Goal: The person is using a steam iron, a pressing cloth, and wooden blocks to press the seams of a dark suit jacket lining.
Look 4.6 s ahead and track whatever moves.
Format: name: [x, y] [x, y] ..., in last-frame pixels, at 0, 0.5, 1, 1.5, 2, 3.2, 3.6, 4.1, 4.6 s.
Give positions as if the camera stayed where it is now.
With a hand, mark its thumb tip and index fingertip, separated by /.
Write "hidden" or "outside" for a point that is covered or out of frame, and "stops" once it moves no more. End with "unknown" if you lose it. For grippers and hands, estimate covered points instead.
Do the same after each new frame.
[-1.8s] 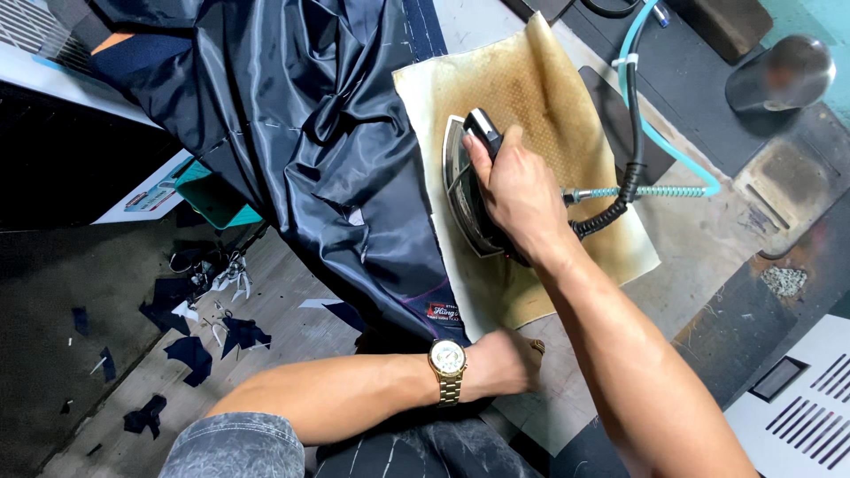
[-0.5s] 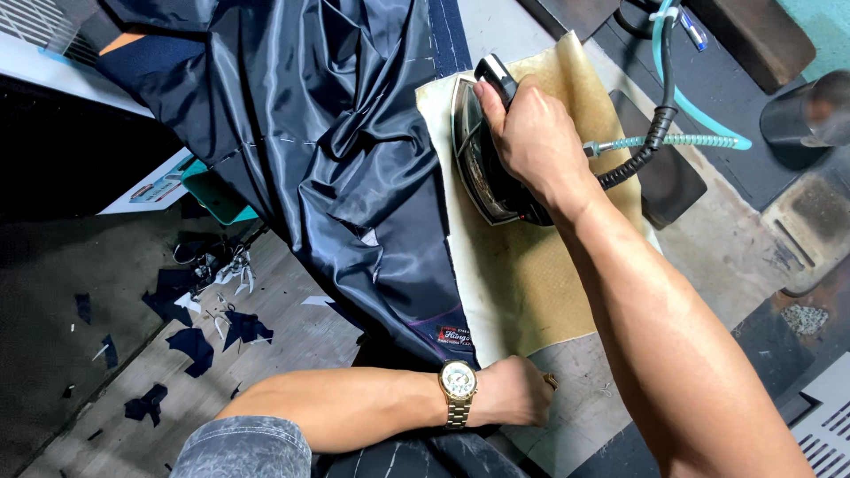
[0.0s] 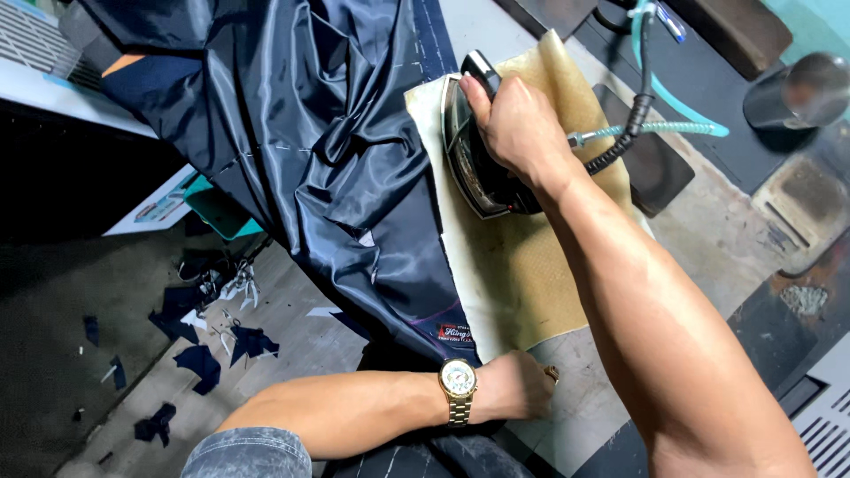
steam iron with black handle: [489, 150] [496, 212] [514, 242] [522, 231] [528, 247] [535, 256] [553, 269] [641, 368] [698, 345]
grey-brown rectangular block: [552, 13] [552, 13] [552, 13] outside [473, 128] [476, 120] stops
dark brown rectangular block: [644, 153] [644, 153] [644, 153] [644, 153] [644, 153] [644, 186] [662, 114] [513, 269] [506, 257]
navy suit jacket with satin lining: [325, 159] [318, 159] [315, 84] stops
left hand: [528, 385]/[517, 402] [528, 381]/[514, 404] [495, 62]/[496, 46] [483, 11]/outside [425, 145]/[489, 127] [622, 187]/[659, 160] [622, 133]/[681, 81] [475, 257]/[531, 266] [465, 259]/[522, 266]
right hand: [464, 75]/[499, 115] [474, 158]/[506, 184] [485, 210]/[520, 229] [480, 216]/[522, 234] [496, 240]/[525, 259] [489, 243]/[530, 258] [519, 245]/[553, 268] [663, 343]/[664, 376] [761, 307]/[743, 349]

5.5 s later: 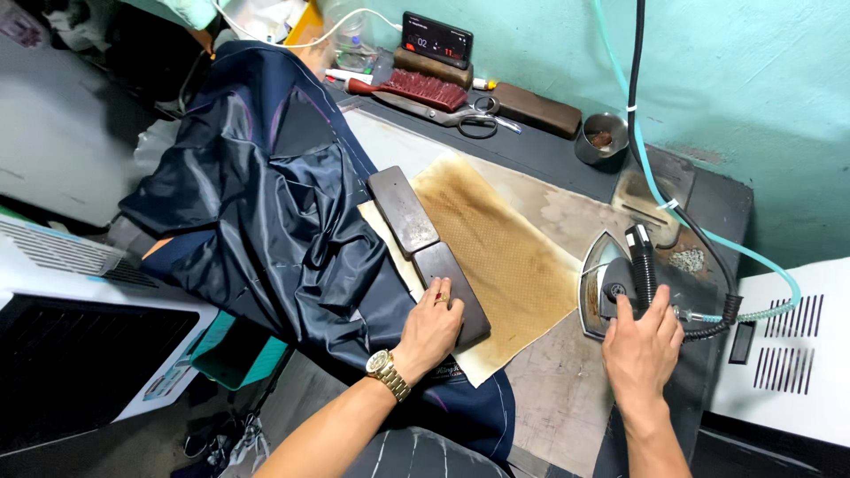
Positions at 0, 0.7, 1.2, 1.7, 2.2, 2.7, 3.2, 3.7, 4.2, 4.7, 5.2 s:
right hand: [616, 325]/[624, 298] [613, 326]/[628, 314] stops

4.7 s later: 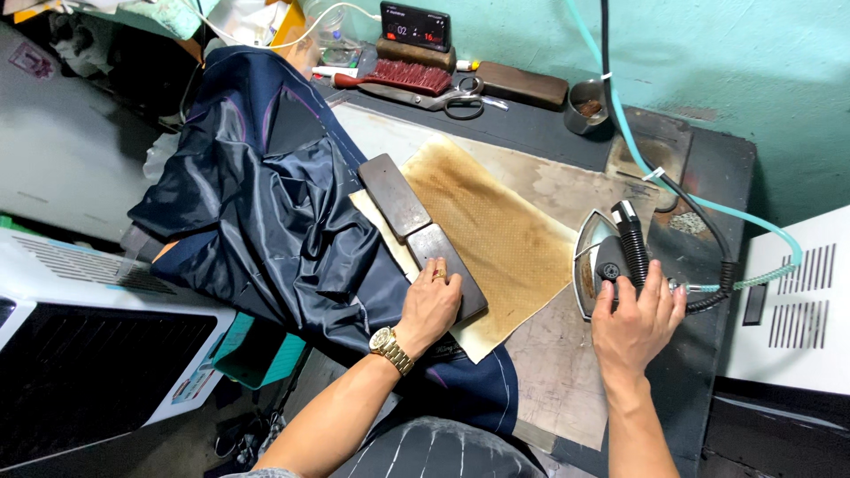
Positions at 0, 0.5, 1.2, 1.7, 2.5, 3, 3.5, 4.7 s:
scorched beige pressing cloth: [467, 243] [467, 243] [467, 243] [478, 231] [485, 208] [499, 127] [464, 90] [485, 90]
grey-brown rectangular block: [394, 195] [394, 195] [393, 196] [395, 135] [395, 135] [395, 135] [395, 135] [461, 193]
dark brown rectangular block: [446, 272] [446, 272] [441, 264] [457, 271] [504, 252] [520, 274] [521, 228] [530, 236]
navy suit jacket with satin lining: [290, 222] [290, 222] [290, 222] [290, 222] [290, 222] [290, 222] [290, 222] [310, 227]
left hand: [457, 289]/[449, 282] [454, 288]/[446, 282] [410, 198]/[423, 191] [448, 181]/[459, 159] [442, 173]/[455, 155] [456, 78]/[462, 76] [458, 87]/[469, 74] [437, 184]/[460, 184]
right hand: [610, 283]/[623, 280] [612, 280]/[623, 279] [429, 287]/[456, 270] [440, 294]/[462, 281] [483, 269]/[511, 257] [499, 287]/[522, 279] [509, 244]/[526, 237] [502, 331]/[508, 330]

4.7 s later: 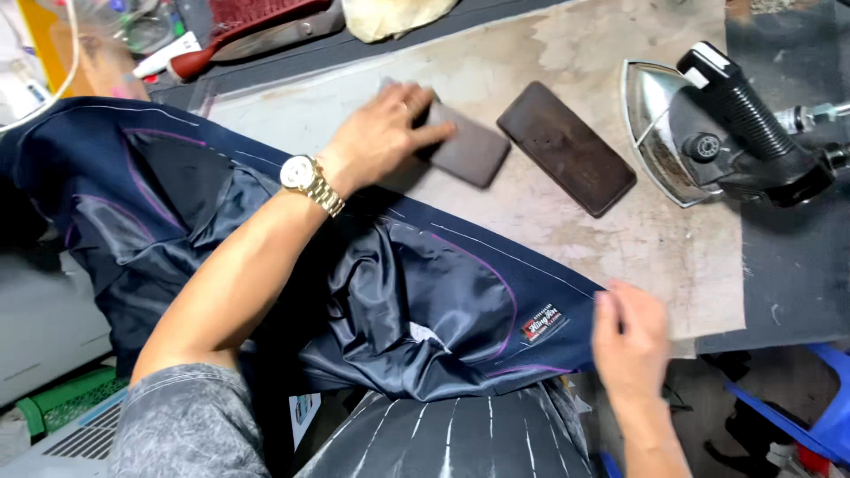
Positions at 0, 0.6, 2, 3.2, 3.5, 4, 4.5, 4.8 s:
scorched beige pressing cloth: [396, 13] [396, 13] [396, 13] [396, 13] [396, 13] [396, 13] outside outside
grey-brown rectangular block: [449, 137] [412, 95] [412, 95] [412, 95] [415, 96] [283, 123] [272, 129] [272, 129]
dark brown rectangular block: [567, 147] [567, 147] [567, 147] [567, 147] [567, 147] [567, 147] [547, 69] [547, 104]
navy suit jacket with satin lining: [299, 266] [304, 255] [274, 251] [274, 249] [265, 251] stops
left hand: [413, 146]/[445, 131] [276, 150]/[282, 134] [287, 118]/[298, 118] [421, 192]/[405, 170] [415, 118]/[448, 63] [293, 139]/[311, 106] outside/[380, 17] outside
right hand: [602, 291]/[608, 287] [513, 285]/[517, 272] [532, 264]/[543, 271] [610, 311]/[612, 309] [606, 296]/[610, 291] [588, 229]/[594, 215] [532, 106]/[532, 80] outside

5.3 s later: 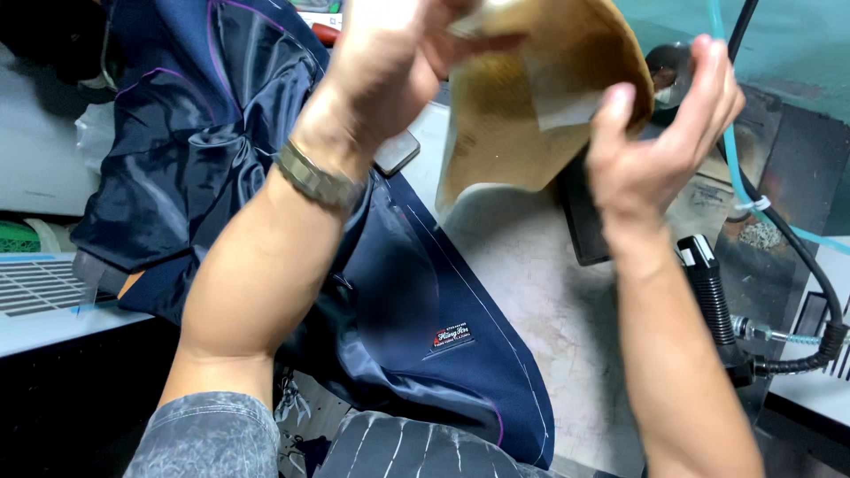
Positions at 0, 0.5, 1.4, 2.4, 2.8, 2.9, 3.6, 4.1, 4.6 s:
steam iron with black handle: [697, 312] [697, 312] [697, 312] [674, 307] [655, 331] [588, 301] [444, 273] [459, 292] [455, 281]
scorched beige pressing cloth: [538, 93] [536, 114] [479, 268] [477, 266] [462, 281] [453, 268] [451, 269] [466, 284] [468, 265]
navy suit jacket with satin lining: [272, 206] [272, 206] [272, 206] [272, 206] [272, 206] [272, 206] [263, 238] [282, 299] [282, 299]
left hand: [506, 9]/outside [500, 140]/[490, 66] [363, 231]/[367, 232] [496, 358]/[497, 314] [502, 391]/[502, 373] [514, 405]/[509, 397] [548, 417]/[536, 425] [527, 410]/[524, 409] [474, 339]/[472, 354]
right hand: [611, 104]/[680, 60] [601, 105]/[584, 78] [528, 404]/[514, 389] [690, 312]/[710, 279] [659, 280]/[670, 305] [581, 271]/[585, 281] [414, 240]/[448, 244] [424, 260]/[456, 254] [420, 247]/[451, 245]

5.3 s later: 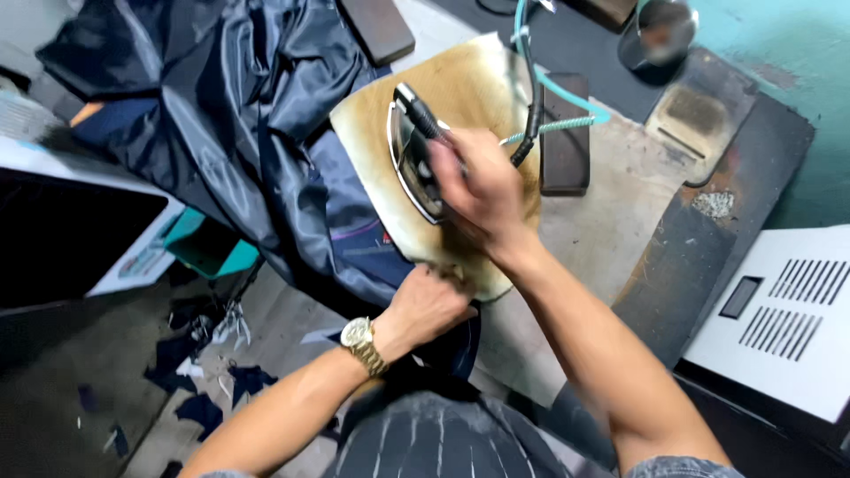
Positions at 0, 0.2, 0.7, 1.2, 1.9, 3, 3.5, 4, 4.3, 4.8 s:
steam iron with black handle: [432, 157] [432, 157] [432, 157] [432, 157] [427, 176] [413, 152] [413, 154] [439, 214] [429, 192] [412, 147]
navy suit jacket with satin lining: [246, 119] [246, 119] [246, 119] [246, 119] [246, 119] [245, 138] [247, 144] [253, 153] [247, 153] [246, 146]
left hand: [475, 306]/[460, 297] [459, 272]/[455, 271] [453, 255]/[452, 241] [458, 288]/[469, 255] [463, 302]/[462, 302] [469, 353]/[468, 351] stops
right hand: [442, 146]/[444, 134] [500, 273]/[499, 273] [461, 256]/[464, 256] [524, 244]/[546, 243] [402, 132]/[439, 152] [396, 110]/[430, 129] [397, 111]/[431, 129] [424, 182]/[459, 194] [415, 157]/[449, 172] [395, 106]/[431, 120]

